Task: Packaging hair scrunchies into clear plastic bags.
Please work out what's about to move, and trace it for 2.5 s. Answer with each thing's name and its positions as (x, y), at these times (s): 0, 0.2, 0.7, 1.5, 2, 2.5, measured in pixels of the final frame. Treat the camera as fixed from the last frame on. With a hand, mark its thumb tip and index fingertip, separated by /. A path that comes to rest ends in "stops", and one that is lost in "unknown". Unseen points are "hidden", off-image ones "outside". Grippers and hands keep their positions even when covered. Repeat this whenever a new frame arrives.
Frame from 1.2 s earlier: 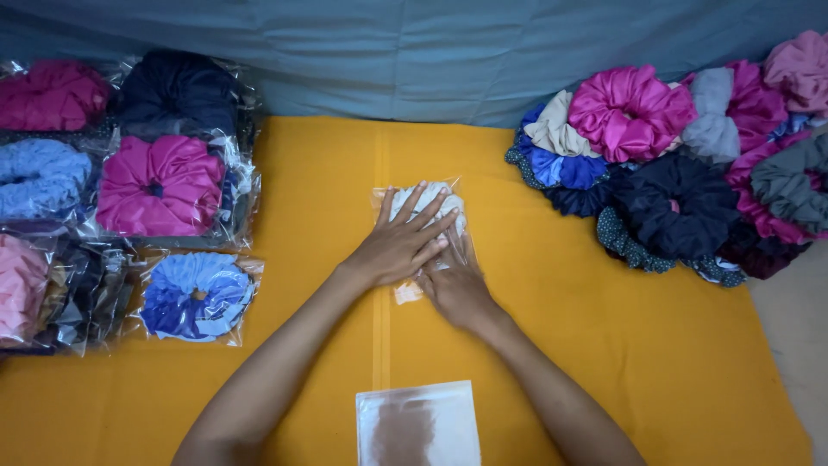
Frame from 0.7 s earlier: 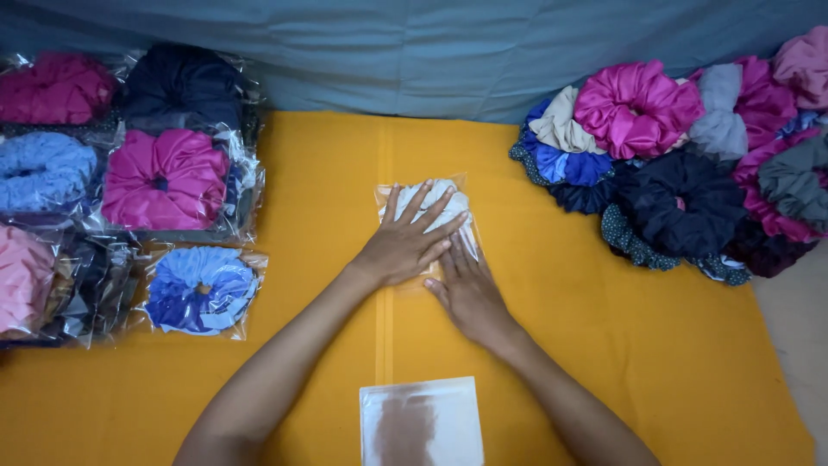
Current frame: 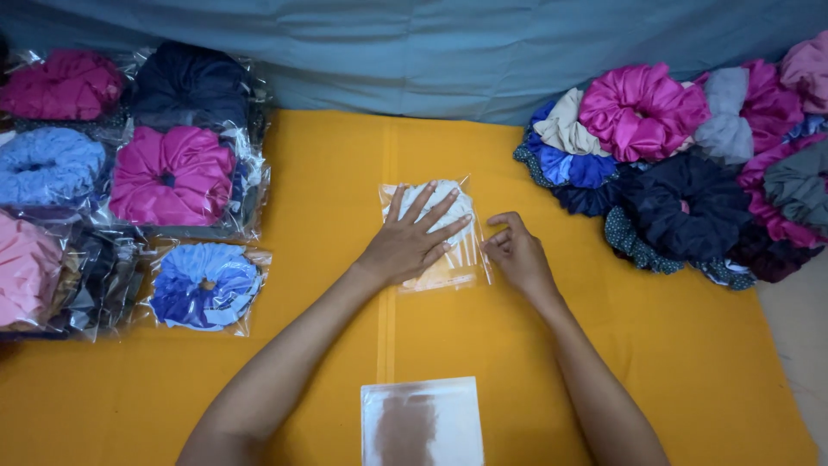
left hand: (449, 246)/(467, 222) (446, 248)/(466, 223) (444, 251)/(466, 227) (437, 257)/(436, 238) (389, 269)/(408, 253) (400, 241)/(400, 240)
right hand: (487, 248)/(492, 223) (489, 249)/(485, 230) (479, 266)/(474, 263) (480, 247)/(479, 242) (479, 243)/(480, 236) (481, 235)/(490, 227)

